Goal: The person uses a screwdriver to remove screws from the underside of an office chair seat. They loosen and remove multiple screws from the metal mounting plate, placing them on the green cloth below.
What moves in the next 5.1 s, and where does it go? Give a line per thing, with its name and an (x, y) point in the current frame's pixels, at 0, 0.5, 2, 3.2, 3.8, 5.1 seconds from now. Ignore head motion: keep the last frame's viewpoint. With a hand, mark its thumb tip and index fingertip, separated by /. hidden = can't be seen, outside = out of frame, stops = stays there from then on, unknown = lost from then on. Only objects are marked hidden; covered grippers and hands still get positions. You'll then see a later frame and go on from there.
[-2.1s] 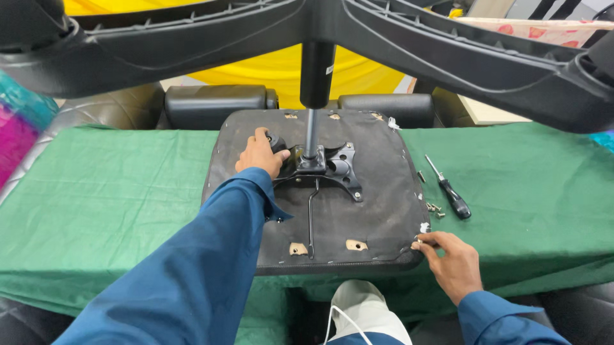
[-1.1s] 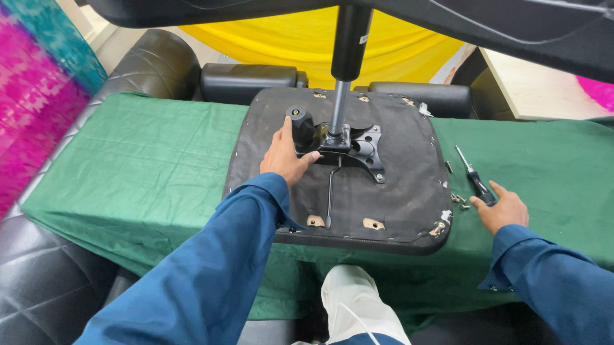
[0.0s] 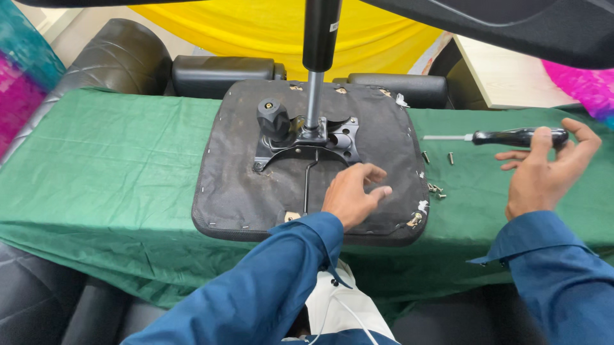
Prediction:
black-handled screwdriver: (499, 138) (483, 178) (458, 179) (457, 180) (455, 183) (463, 180)
left hand: (388, 191)/(381, 175) (416, 225)/(414, 208) (417, 216)/(415, 209) (416, 219)/(414, 210) (417, 229)/(416, 213) (383, 246)/(413, 214)
right hand: (541, 135)/(563, 124) (505, 157)/(525, 136) (458, 170)/(481, 136) (459, 163)/(471, 143) (463, 159)/(470, 144) (477, 170)/(489, 140)

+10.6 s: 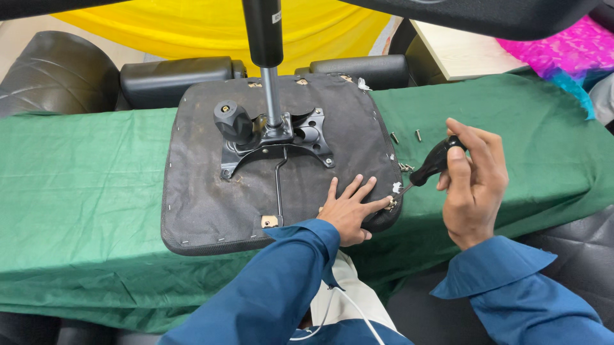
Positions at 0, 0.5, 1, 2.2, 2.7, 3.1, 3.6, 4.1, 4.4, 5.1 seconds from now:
right hand: (453, 149)/(451, 124) (444, 147)/(442, 123) (430, 148)/(438, 127) (425, 142)/(431, 124) (427, 145)/(435, 127) (438, 146)/(441, 119) (440, 148)/(442, 123) (444, 150)/(438, 122) (423, 143)/(430, 128) (426, 142)/(431, 126)

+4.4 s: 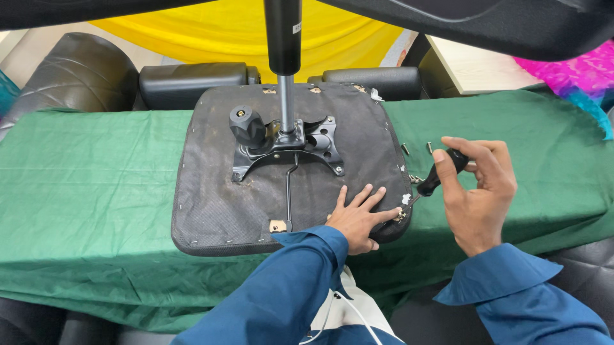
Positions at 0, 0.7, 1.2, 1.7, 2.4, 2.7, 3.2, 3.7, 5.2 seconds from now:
right hand: (438, 155)/(446, 140) (441, 154)/(447, 138) (439, 156)/(445, 139) (443, 154)/(447, 134) (445, 147)/(446, 136) (456, 158)/(452, 132) (453, 160)/(446, 135) (449, 155)/(447, 136) (445, 153)/(447, 137)

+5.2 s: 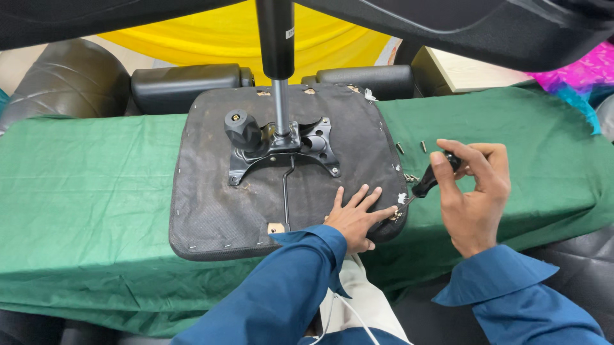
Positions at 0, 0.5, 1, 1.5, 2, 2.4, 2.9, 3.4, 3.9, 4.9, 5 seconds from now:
right hand: (439, 154)/(441, 138) (447, 161)/(445, 140) (448, 161)/(446, 137) (435, 165)/(438, 142) (440, 164)/(446, 141) (437, 162)/(445, 138) (434, 159)/(441, 136) (435, 162)/(436, 139) (438, 168)/(439, 140) (424, 161)/(427, 142) (429, 158)/(431, 140)

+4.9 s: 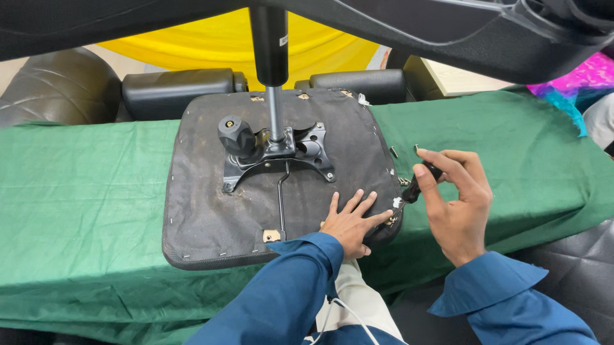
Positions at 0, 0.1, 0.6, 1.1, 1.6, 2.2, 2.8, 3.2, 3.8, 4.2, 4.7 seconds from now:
right hand: (419, 168)/(422, 149) (424, 165)/(426, 146) (439, 169)/(438, 144) (440, 169)/(436, 145) (424, 165)/(428, 143) (422, 160)/(426, 140) (432, 168)/(432, 143) (429, 169)/(432, 144) (429, 166)/(432, 146) (440, 174)/(444, 145) (444, 172)/(445, 147)

